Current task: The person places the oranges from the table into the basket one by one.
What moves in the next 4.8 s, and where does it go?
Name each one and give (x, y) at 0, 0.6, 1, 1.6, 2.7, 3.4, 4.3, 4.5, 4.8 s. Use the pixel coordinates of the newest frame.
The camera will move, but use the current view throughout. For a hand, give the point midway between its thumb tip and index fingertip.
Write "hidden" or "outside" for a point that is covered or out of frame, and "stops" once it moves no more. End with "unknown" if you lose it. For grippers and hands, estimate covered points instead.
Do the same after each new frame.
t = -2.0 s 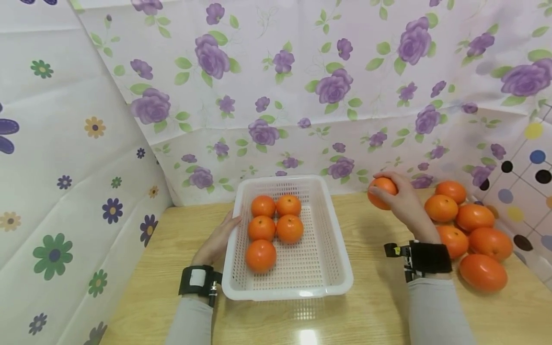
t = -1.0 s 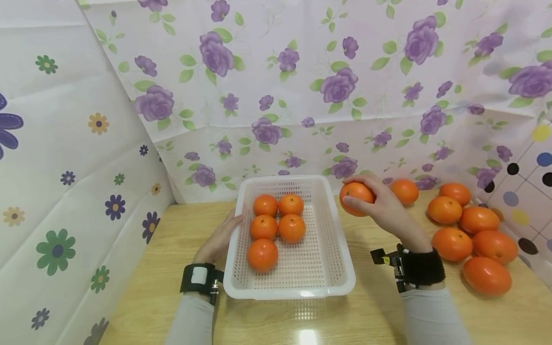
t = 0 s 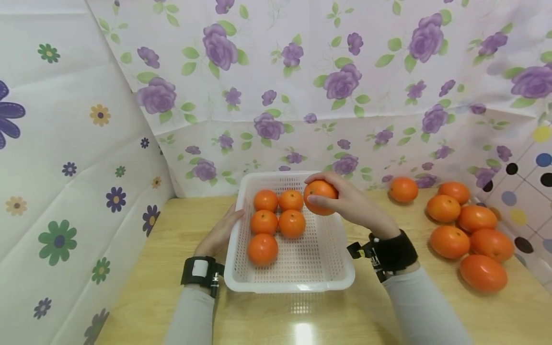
orange: (320, 197) (297, 208) (290, 215) (297, 233) (293, 251) (293, 251) (305, 262) stops
right hand: (304, 190) (282, 207) (276, 211) (278, 229) (279, 244) (280, 238) (311, 192) (320, 184) (329, 177)

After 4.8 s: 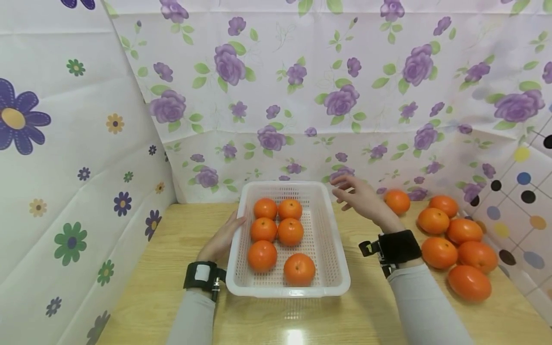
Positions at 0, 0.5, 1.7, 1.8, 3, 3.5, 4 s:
right hand: (327, 187) (343, 182) (376, 186) (379, 188) (424, 209) unknown

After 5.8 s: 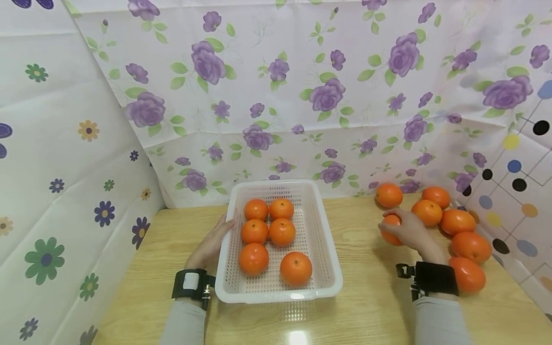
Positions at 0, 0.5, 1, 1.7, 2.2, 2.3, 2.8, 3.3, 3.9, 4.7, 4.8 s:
orange: hidden (370, 226) (366, 225) (346, 214) (311, 216) (305, 219) (285, 228) (278, 240) (278, 251) stops

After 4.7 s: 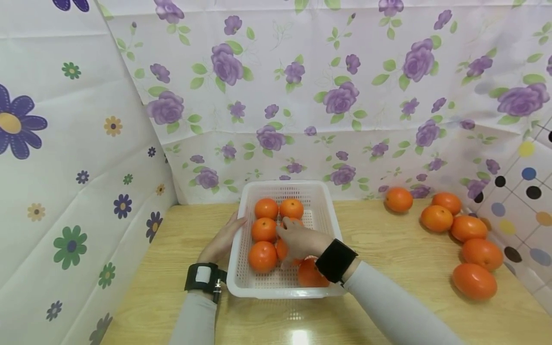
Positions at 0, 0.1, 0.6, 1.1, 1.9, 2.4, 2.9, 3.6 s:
right hand: (275, 246) (275, 246) (274, 248) (273, 245) (276, 234) (284, 221) (305, 207) (338, 205)

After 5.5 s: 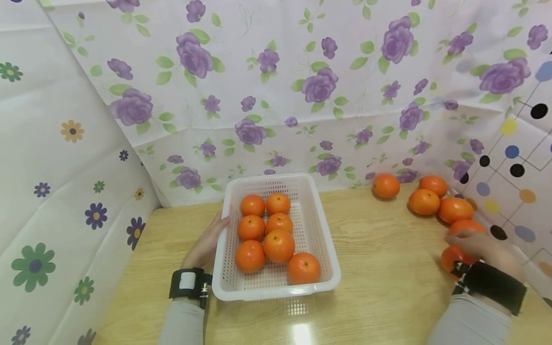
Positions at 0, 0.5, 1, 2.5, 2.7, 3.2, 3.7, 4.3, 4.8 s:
orange: hidden hidden hidden (373, 218) (366, 217) (356, 215) (351, 204) (323, 189) (305, 174)

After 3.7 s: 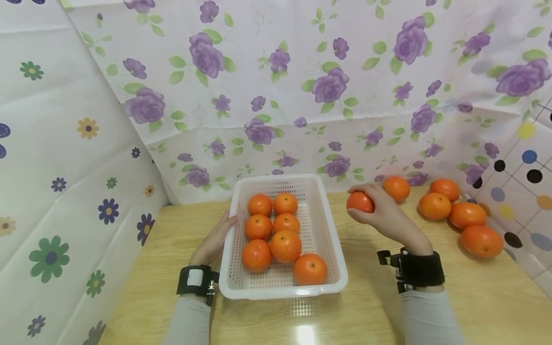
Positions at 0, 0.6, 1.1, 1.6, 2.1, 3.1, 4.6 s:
orange: (361, 206) (332, 190) (315, 174) (298, 176) (286, 182) (272, 199) (278, 215)
right hand: (343, 201) (316, 186) (299, 169) (284, 171) (272, 178) (258, 199) (267, 217)

